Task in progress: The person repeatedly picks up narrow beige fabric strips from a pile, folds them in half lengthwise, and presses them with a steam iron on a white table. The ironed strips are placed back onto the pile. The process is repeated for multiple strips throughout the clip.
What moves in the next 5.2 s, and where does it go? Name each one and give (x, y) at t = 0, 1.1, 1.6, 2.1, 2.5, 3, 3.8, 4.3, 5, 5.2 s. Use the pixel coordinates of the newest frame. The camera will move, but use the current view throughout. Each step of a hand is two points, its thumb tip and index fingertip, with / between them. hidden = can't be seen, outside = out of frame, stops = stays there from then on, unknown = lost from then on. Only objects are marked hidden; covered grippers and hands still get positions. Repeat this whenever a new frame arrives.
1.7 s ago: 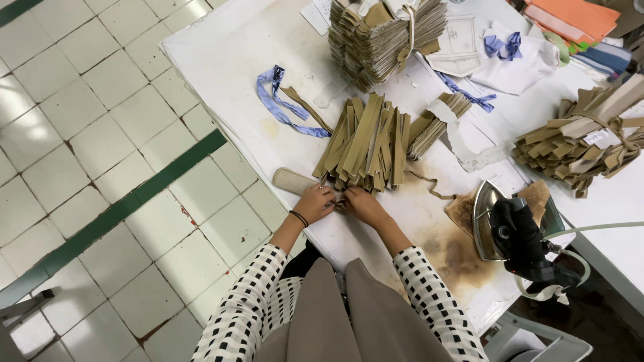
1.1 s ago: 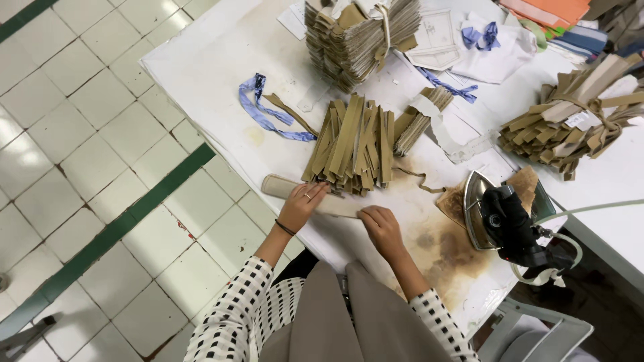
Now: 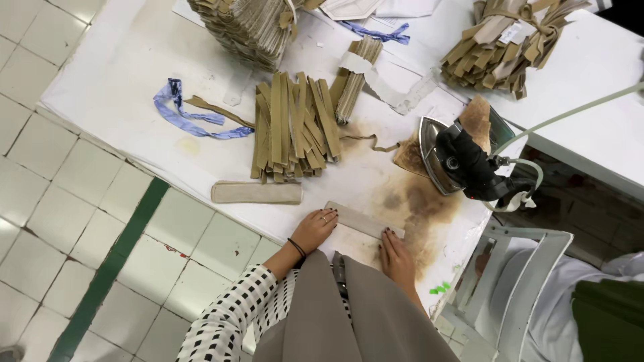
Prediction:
left hand: (335, 224)/(338, 218) (351, 227)/(351, 225) (354, 221)/(354, 221) (351, 218)/(353, 217) (350, 221)/(352, 221) (355, 225)/(353, 222) (341, 228)/(345, 226) (354, 239)/(362, 223) (349, 222)/(355, 219) (354, 221)/(358, 219)
right hand: (381, 247)/(382, 234) (386, 240)/(385, 236) (379, 241)/(384, 231) (381, 239)/(383, 236) (381, 239)/(382, 237) (383, 234)/(384, 231) (386, 245)/(383, 242) (382, 252)/(383, 245) (383, 238)/(389, 234) (363, 241)/(375, 226)

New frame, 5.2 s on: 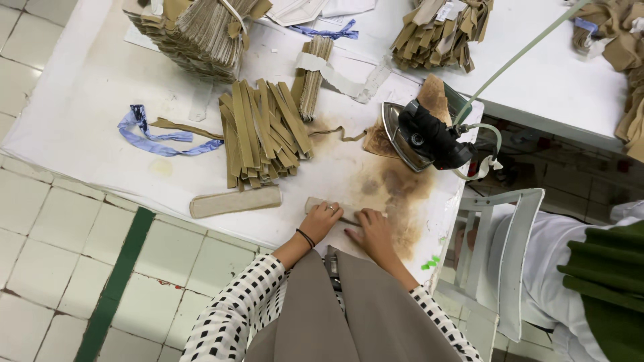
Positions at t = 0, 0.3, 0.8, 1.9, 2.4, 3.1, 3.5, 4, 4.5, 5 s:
black and silver steam iron: (424, 136) (424, 136) (424, 136) (424, 136) (424, 136) (424, 136) (424, 136) (421, 136) (419, 185) (402, 230)
left hand: (336, 213)/(340, 210) (316, 208)/(319, 208) (313, 202)/(305, 203) (311, 198)/(305, 194) (334, 220)/(334, 201) (341, 226)/(345, 203) (342, 228)/(351, 205) (342, 230)/(350, 208) (344, 228)/(350, 209) (340, 224)/(348, 208)
right hand: (348, 230)/(356, 214) (370, 221)/(367, 217) (380, 218)/(382, 217) (381, 219)/(388, 216) (367, 221)/(366, 208) (367, 226)/(365, 210) (369, 225)/(370, 211) (399, 116)/(417, 107) (402, 182)/(417, 168) (381, 233)/(389, 217)

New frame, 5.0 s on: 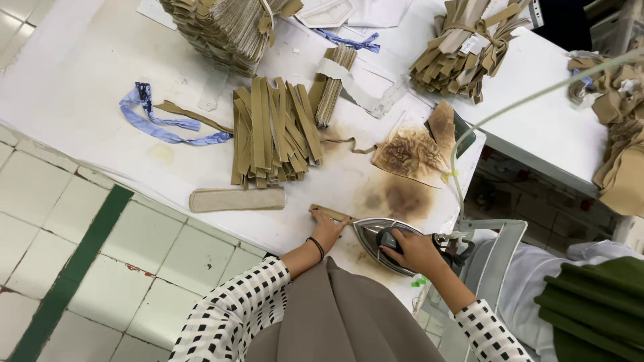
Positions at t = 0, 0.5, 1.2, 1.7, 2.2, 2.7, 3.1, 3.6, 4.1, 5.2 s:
black and silver steam iron: (399, 247) (386, 243) (356, 230) (345, 224) (381, 239) (352, 228) (391, 243) (365, 229) (440, 221) (431, 159)
beige fabric strip: (345, 220) (333, 218) hidden hidden (311, 212) (311, 212) (311, 212) (311, 212) (347, 212) (339, 222)
left hand: (338, 233)/(348, 219) (305, 218)/(312, 215) (304, 198)/(311, 202) (270, 207)/(278, 197) (230, 258)/(233, 247) (267, 222)/(273, 213) (255, 230)/(261, 221) (276, 220)/(284, 213) (306, 215)/(314, 210) (309, 209)/(311, 208)
right hand: (384, 251)/(393, 236) (370, 246)/(379, 234) (338, 231)/(348, 217) (325, 227)/(336, 210) (366, 242)/(376, 227) (333, 232)/(344, 215) (376, 249)/(386, 235) (349, 234)/(360, 217) (440, 203)/(454, 201) (322, 216)/(320, 209)

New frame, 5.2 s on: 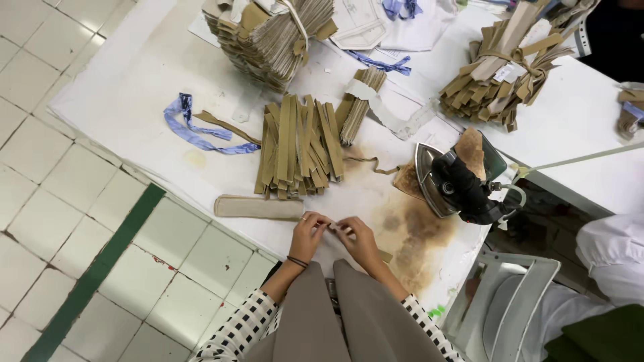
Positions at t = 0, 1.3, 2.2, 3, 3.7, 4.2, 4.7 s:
beige fabric strip: (352, 239) (338, 274) (378, 244) (375, 229) (363, 229) (370, 232) (371, 232)
left hand: (326, 223)/(327, 222) (336, 248)/(343, 239) (228, 193)/(231, 188) (347, 221)/(357, 213) (335, 220)/(333, 210) (343, 233)/(349, 227) (346, 243)/(349, 224)
right hand: (338, 231)/(336, 224) (348, 248)/(346, 243) (413, 253)/(410, 250) (393, 245)/(397, 236) (391, 242)/(398, 240) (399, 249)/(396, 244) (387, 260)/(396, 243)

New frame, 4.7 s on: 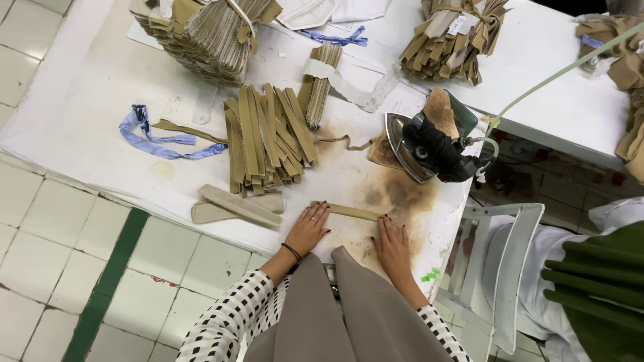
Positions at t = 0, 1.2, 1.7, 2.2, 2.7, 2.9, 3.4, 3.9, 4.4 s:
beige fabric strip: (353, 212) (331, 204) (256, 136) (260, 136) hidden hidden hidden hidden hidden
beige fabric strip: (240, 206) (240, 206) (240, 206) (257, 209) (351, 235) (351, 231) (349, 231) (351, 231) (355, 229)
left hand: (330, 228)/(330, 208) (330, 204)/(328, 198) (242, 122)/(230, 109) (244, 214)/(245, 210) (328, 230)/(328, 228) (317, 227)/(316, 225) (313, 225)/(309, 227) (313, 223)/(309, 226) (319, 236)/(325, 226)
right hand: (373, 237)/(379, 218) (341, 234)/(339, 228) (262, 167)/(267, 166) (280, 222)/(278, 223) (378, 247)/(375, 243) (382, 244)/(381, 242) (387, 242)/(390, 246) (387, 242)/(394, 244) (383, 251)/(383, 240)

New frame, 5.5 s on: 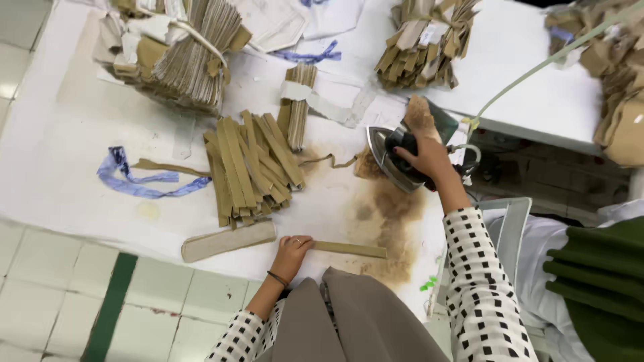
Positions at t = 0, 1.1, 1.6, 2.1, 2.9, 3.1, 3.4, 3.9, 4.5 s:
black and silver steam iron: (408, 158) (383, 264) (340, 258) (385, 269) (401, 151) (404, 154) (408, 159) stops
beige fabric strip: (345, 248) (325, 247) (325, 251) (324, 255) (355, 249) (363, 247) (239, 169) hidden hidden
left hand: (306, 248)/(314, 243) (308, 242)/(307, 228) (306, 221)/(299, 216) (279, 244)/(275, 239) (343, 252)/(347, 242) (345, 254)/(345, 250) (252, 180)/(255, 178) (202, 273)/(198, 266) (247, 263)/(248, 256)
right hand: (393, 151)/(408, 132) (368, 281)/(374, 259) (313, 270)/(322, 250) (364, 282)/(373, 262) (375, 138)/(394, 134) (387, 146)/(401, 126) (387, 206)/(391, 189) (266, 247)/(263, 243) (267, 240)/(261, 238)

